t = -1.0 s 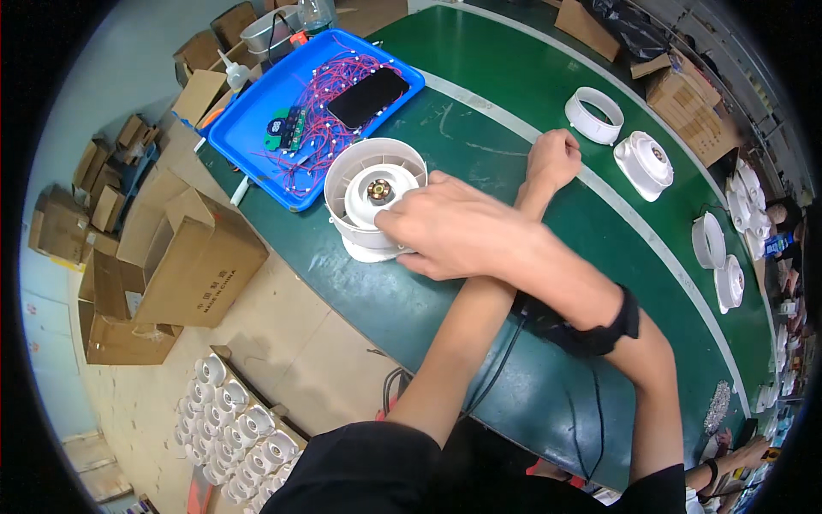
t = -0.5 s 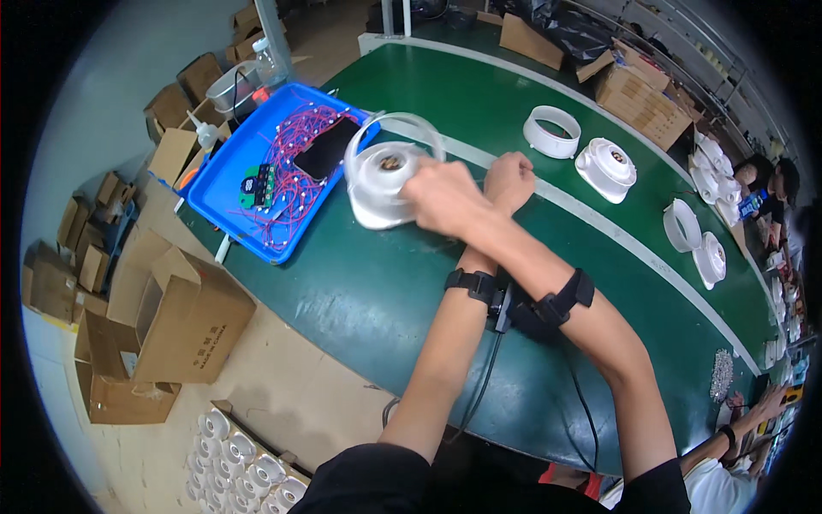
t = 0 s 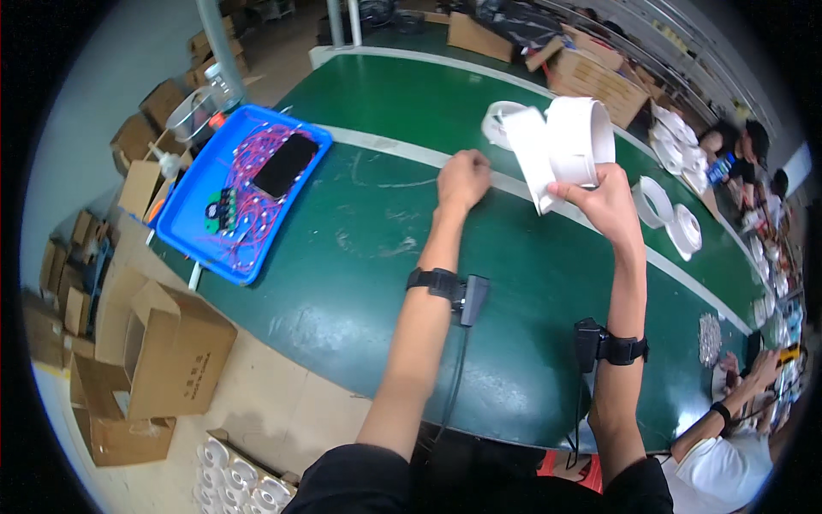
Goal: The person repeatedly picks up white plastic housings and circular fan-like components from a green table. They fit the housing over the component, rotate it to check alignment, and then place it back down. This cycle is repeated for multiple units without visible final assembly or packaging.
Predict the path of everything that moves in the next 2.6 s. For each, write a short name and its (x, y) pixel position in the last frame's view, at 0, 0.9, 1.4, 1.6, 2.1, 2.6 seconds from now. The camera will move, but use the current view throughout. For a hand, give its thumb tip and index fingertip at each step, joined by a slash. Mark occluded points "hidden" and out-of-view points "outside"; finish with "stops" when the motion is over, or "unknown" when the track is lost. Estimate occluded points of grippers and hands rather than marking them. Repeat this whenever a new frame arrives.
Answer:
white plastic ring housing: (581, 139) (586, 189) (664, 223) (663, 225) (670, 233) (673, 227)
white circular fan component with base: (534, 157) (608, 270) stops
left hand: (481, 167)/(483, 163) (465, 162)/(468, 160) (662, 201)/(655, 125) (677, 243)/(675, 155) (666, 283)/(700, 158) (676, 281)/(697, 146)
right hand: (551, 190)/(557, 179) (574, 250)/(577, 237) (692, 244)/(653, 278) (681, 259)/(651, 287) (684, 283)/(654, 263) (684, 280)/(651, 258)

